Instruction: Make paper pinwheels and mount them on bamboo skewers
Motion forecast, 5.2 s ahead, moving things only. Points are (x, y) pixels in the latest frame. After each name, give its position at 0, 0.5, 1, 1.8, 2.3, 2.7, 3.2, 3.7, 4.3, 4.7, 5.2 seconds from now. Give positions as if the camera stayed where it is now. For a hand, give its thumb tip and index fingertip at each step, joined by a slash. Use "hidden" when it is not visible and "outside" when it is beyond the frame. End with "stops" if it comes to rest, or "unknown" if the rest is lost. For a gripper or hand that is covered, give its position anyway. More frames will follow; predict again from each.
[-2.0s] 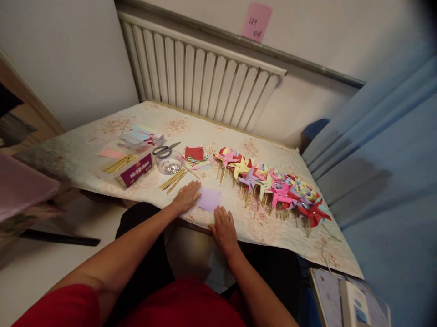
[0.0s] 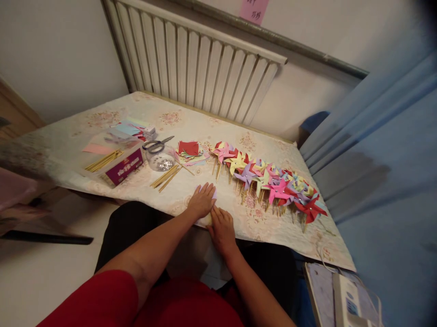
right hand: (210, 225)/(210, 208) (211, 224)/(210, 209) (211, 225)/(210, 209) (212, 225)/(210, 210) (214, 227)/(210, 212) (211, 224)/(212, 207) (212, 225)/(210, 210) (220, 226)/(216, 211) (212, 219)/(210, 205) (215, 218)/(211, 207) (216, 221)/(210, 208)

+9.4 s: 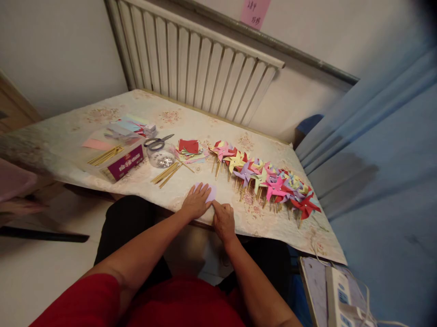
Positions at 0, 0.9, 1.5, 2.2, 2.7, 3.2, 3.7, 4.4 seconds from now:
left hand: (211, 201)/(212, 189) (205, 197)/(212, 192) (210, 200)/(212, 188) (206, 203)/(209, 192) (210, 209)/(211, 195) (207, 207)/(209, 195) (201, 205)/(204, 193) (197, 204)/(200, 192)
right hand: (218, 213)/(211, 201) (221, 206)/(220, 198) (221, 199)/(221, 196) (217, 199)/(215, 197) (218, 198)/(215, 191) (209, 207)/(206, 195) stops

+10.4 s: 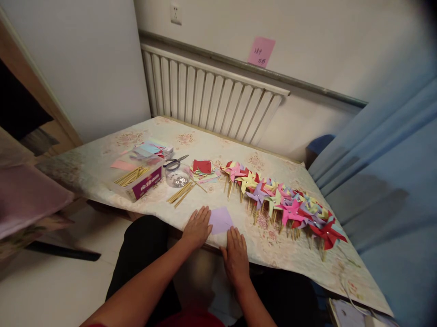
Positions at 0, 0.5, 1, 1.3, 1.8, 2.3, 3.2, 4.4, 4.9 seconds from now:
lavender paper square: (220, 220) (220, 220) (220, 220) (220, 220) (219, 220) (219, 221) (223, 199) (225, 205) (233, 203)
left hand: (210, 224)/(212, 212) (207, 220)/(209, 212) (208, 195)/(211, 198) (209, 195)/(212, 197) (218, 205)/(219, 204) (217, 212)/(219, 212) (218, 198)/(219, 197) (220, 204)/(224, 204) (221, 206)/(230, 202)
right hand: (224, 245)/(227, 231) (226, 245)/(227, 231) (241, 231)/(241, 227) (230, 218)/(234, 214) (227, 221)/(232, 213) (226, 222)/(229, 219) (229, 206)/(230, 205) (226, 204)/(229, 199) (232, 203)/(238, 199)

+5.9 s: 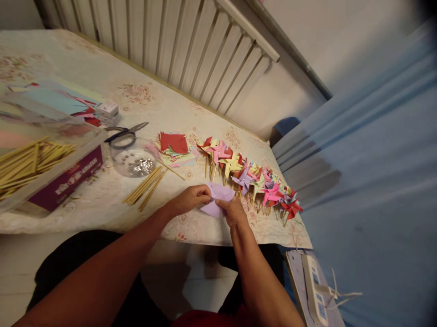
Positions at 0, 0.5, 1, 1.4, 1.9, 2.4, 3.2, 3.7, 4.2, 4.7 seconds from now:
lavender paper square: (217, 199) (214, 199) (213, 200) (212, 199) (212, 199) (213, 198) (211, 196) (210, 197) (208, 205) (208, 205)
left hand: (211, 199)/(209, 200) (211, 198)/(207, 200) (209, 199)/(208, 200) (207, 199)/(206, 200) (206, 199)/(205, 201) (208, 189)/(206, 186) (210, 199)/(209, 195) (207, 199)/(210, 194) (204, 207)/(210, 202) (208, 207)/(211, 203)
right hand: (215, 200)/(217, 190) (214, 202)/(214, 194) (210, 203)/(211, 196) (209, 202)/(210, 193) (210, 199)/(210, 193) (214, 198)/(217, 193) (210, 196)/(212, 191) (208, 197)/(211, 192) (211, 200)/(210, 197) (210, 206)/(209, 205)

